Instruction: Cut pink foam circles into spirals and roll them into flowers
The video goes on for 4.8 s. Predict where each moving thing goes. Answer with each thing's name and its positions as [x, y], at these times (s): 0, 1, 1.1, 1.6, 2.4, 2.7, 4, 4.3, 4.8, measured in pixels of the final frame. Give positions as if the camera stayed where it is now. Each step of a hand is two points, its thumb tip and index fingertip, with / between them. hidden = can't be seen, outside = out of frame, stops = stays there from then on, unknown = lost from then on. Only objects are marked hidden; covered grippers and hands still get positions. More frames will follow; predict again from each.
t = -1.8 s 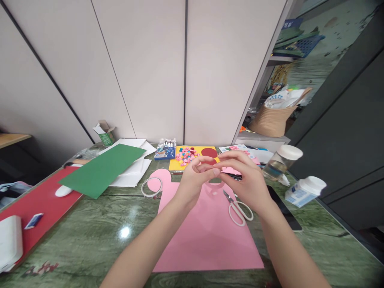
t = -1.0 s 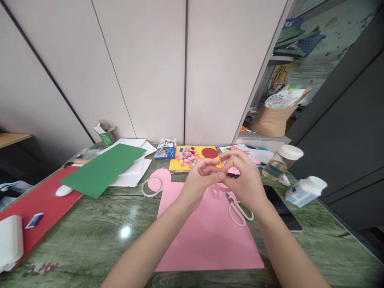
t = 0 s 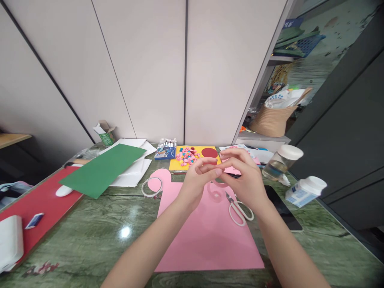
left hand: [222, 171]/[216, 162] [219, 168]/[213, 158] [220, 169]/[214, 159] [221, 172]/[214, 162] [219, 170]/[214, 160] [221, 171]/[215, 162] [222, 172]/[215, 162] [217, 168]/[209, 158] [219, 169]/[213, 159]

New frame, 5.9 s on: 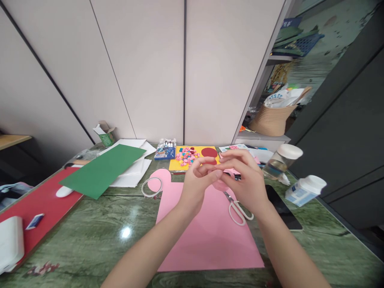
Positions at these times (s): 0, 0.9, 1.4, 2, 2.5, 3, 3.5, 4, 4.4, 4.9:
pink foam spiral: [220, 183] [211, 182] [215, 185] [214, 183] [216, 184] [213, 176] [212, 176] [216, 176] [213, 174] [217, 176]
left hand: [222, 172]/[214, 161] [218, 171]/[212, 160] [222, 172]/[216, 163] [218, 170]/[212, 160] [222, 173]/[216, 162] [217, 169]/[210, 159] [215, 166]/[209, 157] [218, 169]/[211, 160] [215, 168]/[210, 157] [221, 171]/[215, 160]
right hand: [221, 170]/[216, 169] [219, 173]/[207, 168] [219, 171]/[221, 173] [220, 171]/[209, 167] [219, 171]/[221, 173] [219, 170]/[213, 168] [218, 166]/[211, 165] [217, 168]/[218, 169] [217, 169]/[208, 166] [218, 169]/[219, 171]

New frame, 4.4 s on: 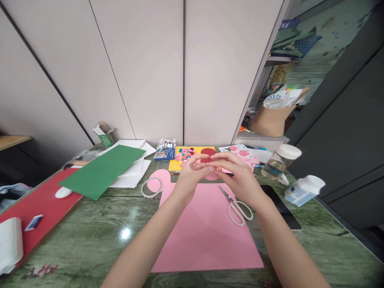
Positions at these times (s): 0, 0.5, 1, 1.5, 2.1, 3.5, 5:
pink foam spiral: [212, 174] [216, 176] [212, 176] [217, 177] [212, 178] [221, 173] [224, 171]
left hand: [214, 168]/[209, 157] [220, 171]/[214, 160] [215, 170]/[210, 159] [216, 168]/[210, 161] [215, 168]/[209, 159] [217, 168]/[212, 159] [222, 173]/[214, 163]
right hand: [216, 170]/[207, 166] [217, 169]/[218, 171] [216, 170]/[208, 168] [216, 167]/[215, 168] [217, 170]/[205, 166] [217, 167]/[213, 167] [217, 170]/[218, 171]

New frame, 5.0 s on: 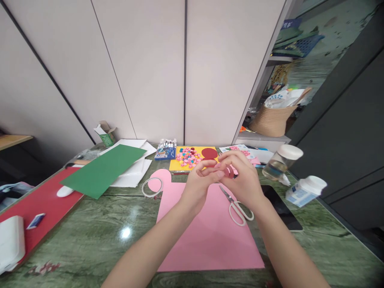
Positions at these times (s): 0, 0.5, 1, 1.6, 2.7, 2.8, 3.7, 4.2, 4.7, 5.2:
right hand: [218, 170]/[219, 171] [219, 172]/[207, 168] [219, 170]/[220, 172] [219, 171]/[210, 168] [219, 170]/[209, 167] [219, 169]/[211, 166] [218, 172]/[209, 169] [217, 169]/[218, 171] [218, 173]/[210, 171] [218, 169]/[217, 169]

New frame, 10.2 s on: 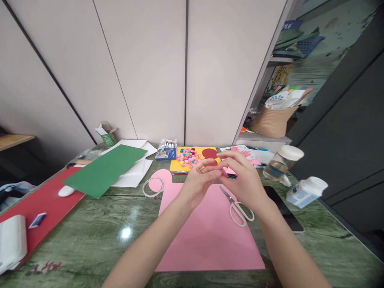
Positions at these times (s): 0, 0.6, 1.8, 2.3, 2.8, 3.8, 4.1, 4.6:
pink foam spiral: [224, 173] [223, 174] [224, 173] [219, 172] [216, 178] [217, 182] [217, 176] [215, 172]
left hand: [222, 173]/[216, 161] [221, 176]/[218, 162] [221, 174]/[217, 162] [217, 171]/[213, 160] [219, 180]/[217, 168] [219, 187]/[217, 172] [219, 177]/[216, 165] [217, 175]/[213, 164]
right hand: [221, 170]/[217, 171] [221, 173]/[214, 172] [222, 172]/[218, 171] [219, 173]/[213, 168] [219, 178]/[209, 176] [218, 184]/[209, 182] [219, 175]/[214, 176] [219, 175]/[213, 172]

